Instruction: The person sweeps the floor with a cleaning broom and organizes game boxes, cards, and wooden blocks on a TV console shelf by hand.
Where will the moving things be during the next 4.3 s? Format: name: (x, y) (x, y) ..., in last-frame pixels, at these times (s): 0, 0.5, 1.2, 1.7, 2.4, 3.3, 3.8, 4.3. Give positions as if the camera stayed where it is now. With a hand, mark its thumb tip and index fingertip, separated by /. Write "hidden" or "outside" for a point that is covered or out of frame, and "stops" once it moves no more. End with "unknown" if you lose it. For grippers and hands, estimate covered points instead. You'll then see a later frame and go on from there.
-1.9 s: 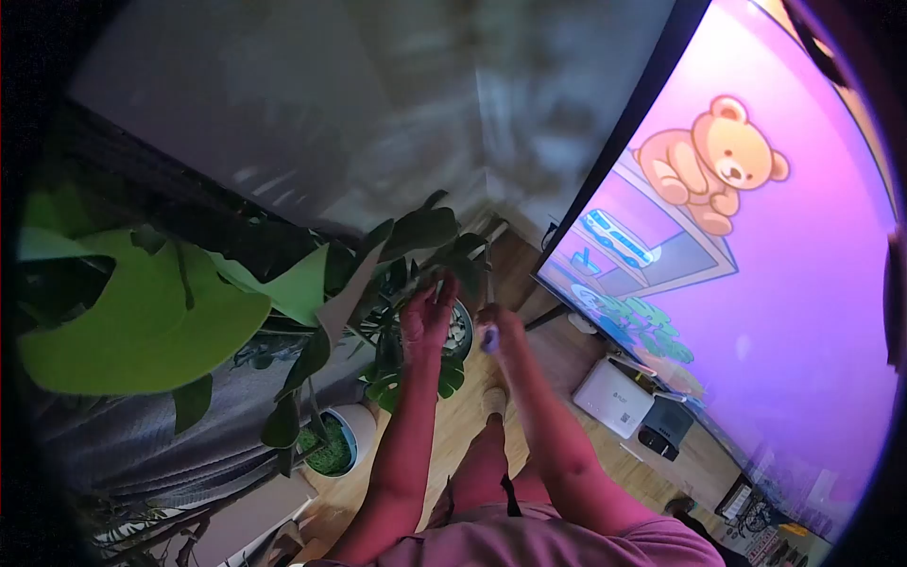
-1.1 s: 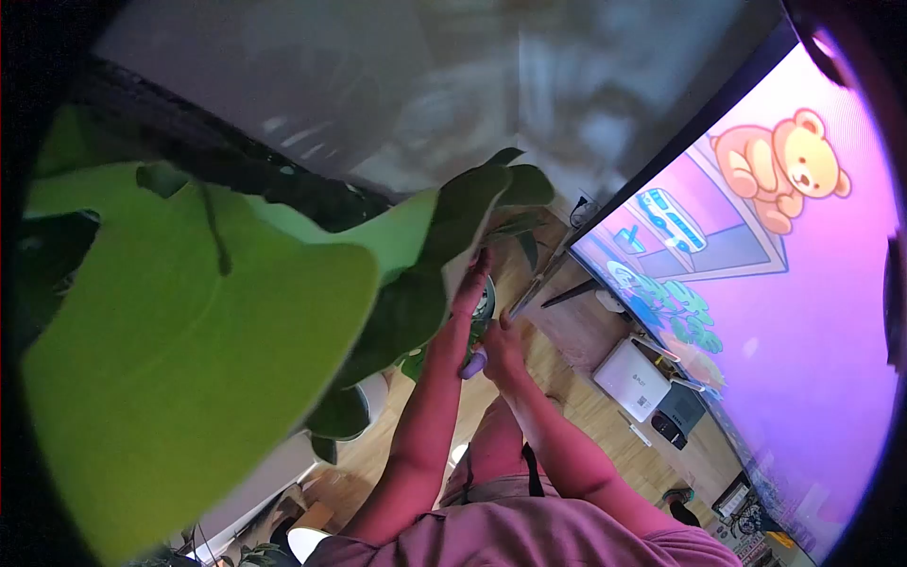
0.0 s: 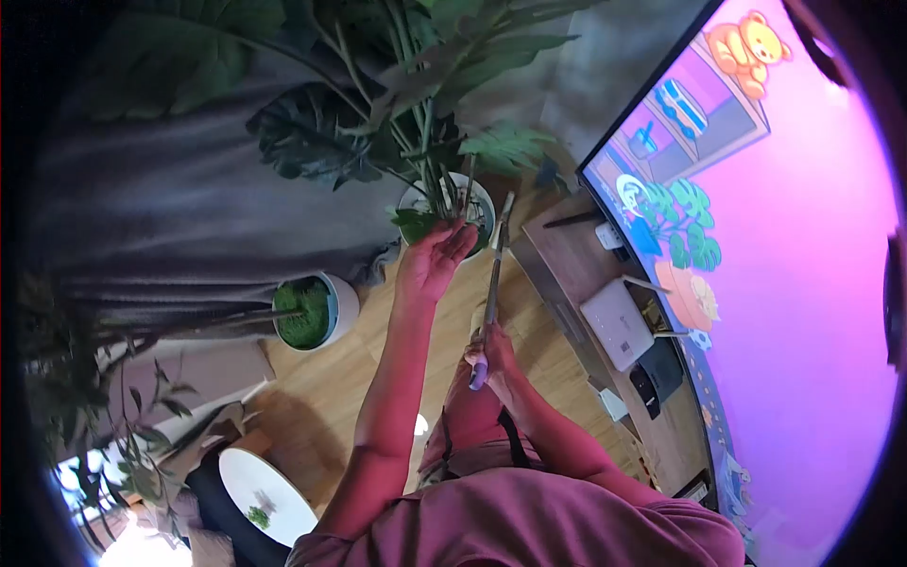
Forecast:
white broom with metal handle: (495, 281) (520, 390) (495, 487) (503, 400) (525, 420) (495, 473) (519, 395) (519, 395)
left hand: (447, 229)/(451, 221) (436, 413)/(437, 393) (430, 518)/(431, 507) (456, 486)/(457, 479) (425, 461)/(422, 452) (432, 465)/(427, 453) (483, 426)/(476, 418) (489, 424)/(483, 417)
right hand: (486, 316)/(485, 319) (546, 455)/(548, 438) (524, 539)/(532, 526) (494, 436)/(502, 428) (526, 436)/(530, 434) (525, 515)/(525, 518) (542, 436)/(546, 435) (541, 400)/(543, 395)

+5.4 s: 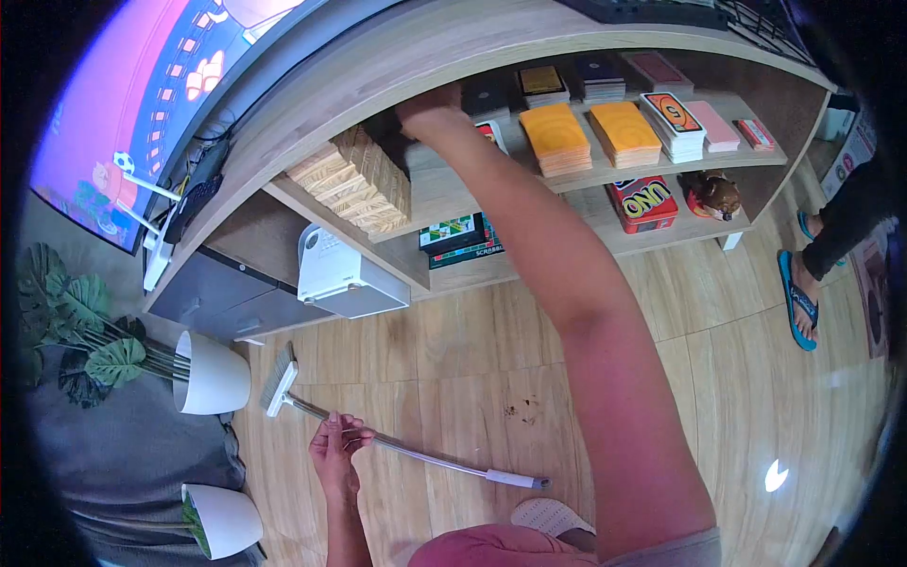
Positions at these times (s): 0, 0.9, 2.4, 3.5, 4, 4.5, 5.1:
white broom with metal handle: (380, 439) (380, 439) (337, 397) (531, 387) (638, 322) (673, 351) (682, 359)
left hand: (333, 412)/(349, 417) (340, 452)/(349, 450) (369, 533)/(355, 539) (381, 511)/(363, 508) (420, 488)/(403, 477) (429, 479)/(415, 463) (479, 418)/(466, 394)
right hand: (393, 90)/(394, 63) (393, 155)/(396, 162) (380, 397)/(378, 388) (613, 505)/(622, 483) (639, 387)/(649, 369) (685, 416)/(693, 394) (675, 421)/(687, 402)

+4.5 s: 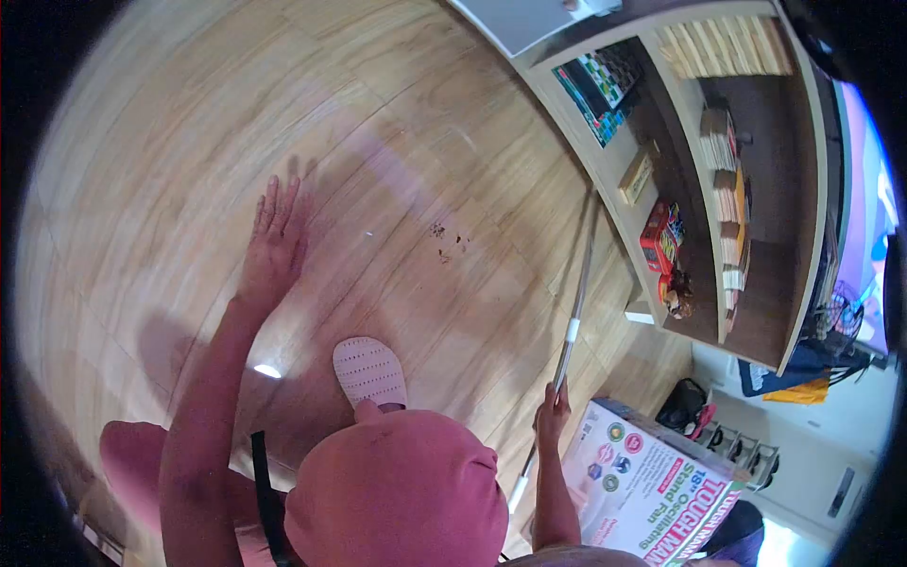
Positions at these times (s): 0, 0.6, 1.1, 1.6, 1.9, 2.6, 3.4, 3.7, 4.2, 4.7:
white broom with metal handle: (572, 329) (569, 339) (557, 338) (626, 279) stops
small wooden block: hidden hidden hidden hidden (487, 166) (548, 168) (766, 181) hidden hidden hidden
small wooden block: hidden hidden hidden (568, 186) (541, 182) hidden hidden hidden hidden hidden
left hand: (297, 227)/(308, 190) (446, 215)/(468, 182) (558, 187)/(575, 168) (527, 166)/(539, 161) (480, 172)/(484, 157) (553, 160)/(547, 137) (683, 133)/(675, 130) (385, 245)/(367, 183) (359, 286)/(367, 207) (370, 290)/(375, 206)
right hand: (553, 382)/(564, 372) (536, 377)/(548, 371) (520, 376)/(520, 377) (552, 208)/(567, 201) (541, 189)/(552, 180) (586, 204)/(612, 186) (765, 202)/(760, 190) (789, 118)/(783, 114) (712, 41)/(708, 36) (701, 38)/(699, 34)

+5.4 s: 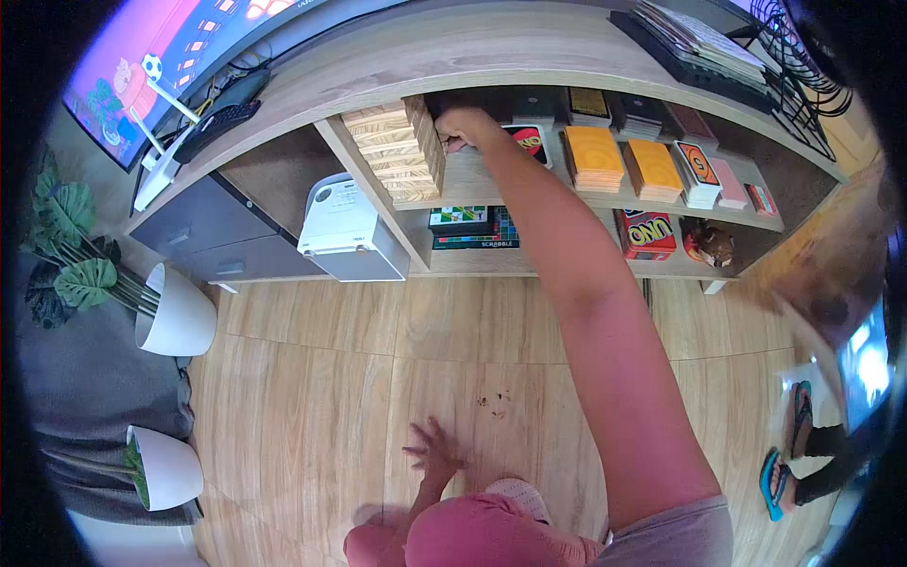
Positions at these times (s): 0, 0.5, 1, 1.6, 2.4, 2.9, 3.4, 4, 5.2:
white broom with metal handle: (648, 293) (648, 293) (648, 293) (656, 332) (599, 483) outside (466, 531) (585, 453) hidden
left hand: (467, 461)/(434, 417) (463, 462)/(435, 415) (470, 457)/(430, 416) (466, 499)/(427, 461) (449, 490)/(421, 468) outside outside outside outside
right hand: (425, 130)/(425, 129) (430, 128)/(430, 134) (553, 216)/(544, 199) (649, 362)/(659, 343) (643, 542)/(653, 509) unknown

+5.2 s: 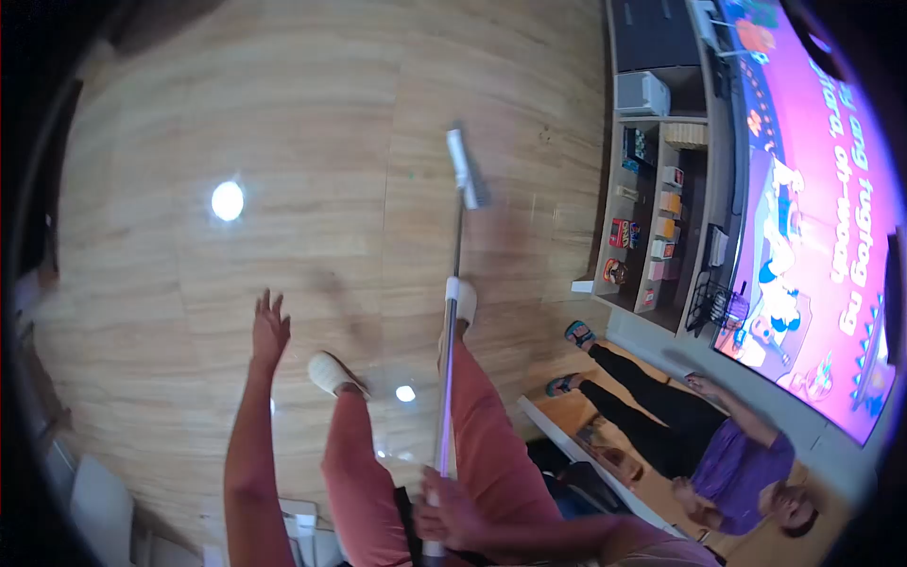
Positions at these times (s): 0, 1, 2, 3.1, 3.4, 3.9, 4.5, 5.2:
white broom with metal handle: (452, 289) (458, 401) (281, 406) outside outside (216, 442) (190, 163) (65, 139)
left hand: (285, 315)/(278, 290) (309, 371)/(300, 350) (273, 453)/(257, 440) (180, 360)/(210, 372) (223, 450)/(240, 450) (258, 545)/(237, 539) (269, 541)/(255, 539) (216, 538)/(224, 537)
right hand: (427, 468)/(426, 491) (555, 528)/(552, 546) (454, 556)/(461, 557) outside outside (352, 418)/(325, 398) (559, 212)/(566, 201) (228, 151)/(248, 138)

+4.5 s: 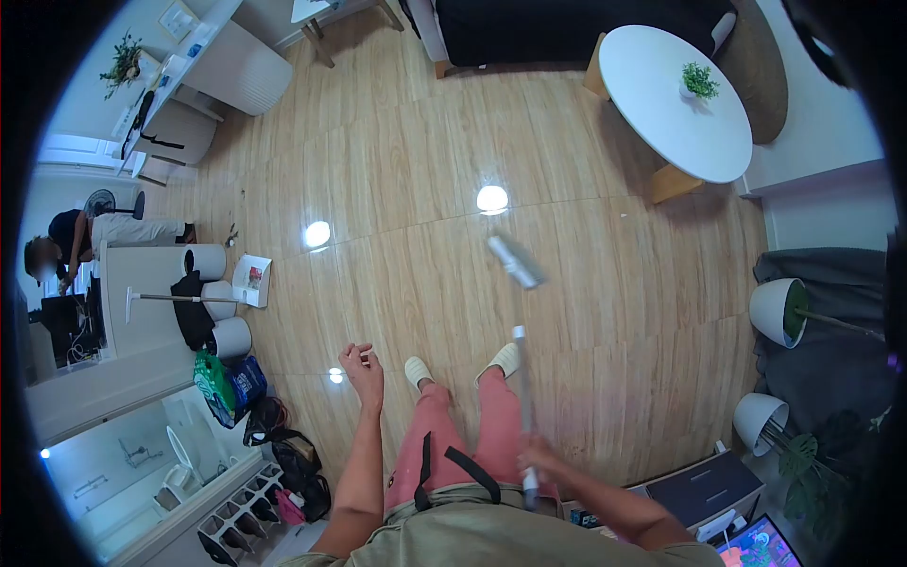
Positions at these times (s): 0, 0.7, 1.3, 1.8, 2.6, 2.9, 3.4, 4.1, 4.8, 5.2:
white broom with metal handle: (519, 335) (536, 244) (448, 133) (388, 176) (456, 160) (361, 248) (609, 299) (542, 508) (449, 483) (488, 471)
left hand: (369, 350)/(367, 342) (361, 319)/(358, 320) (319, 236)/(316, 229) (304, 250)/(301, 243) (327, 234)/(324, 226) (322, 224)/(321, 218) (407, 298)/(407, 287) (444, 410)/(450, 405) (385, 409)/(391, 405) (406, 367)/(422, 359)
right hand: (516, 438)/(519, 438) (521, 353)/(524, 361) (487, 221)/(483, 221) (403, 249)/(413, 240) (454, 241)/(466, 220) (395, 327)/(402, 317) (593, 371)/(591, 371) (488, 508)/(496, 510) (365, 488)/(359, 489) (467, 454)/(465, 453)

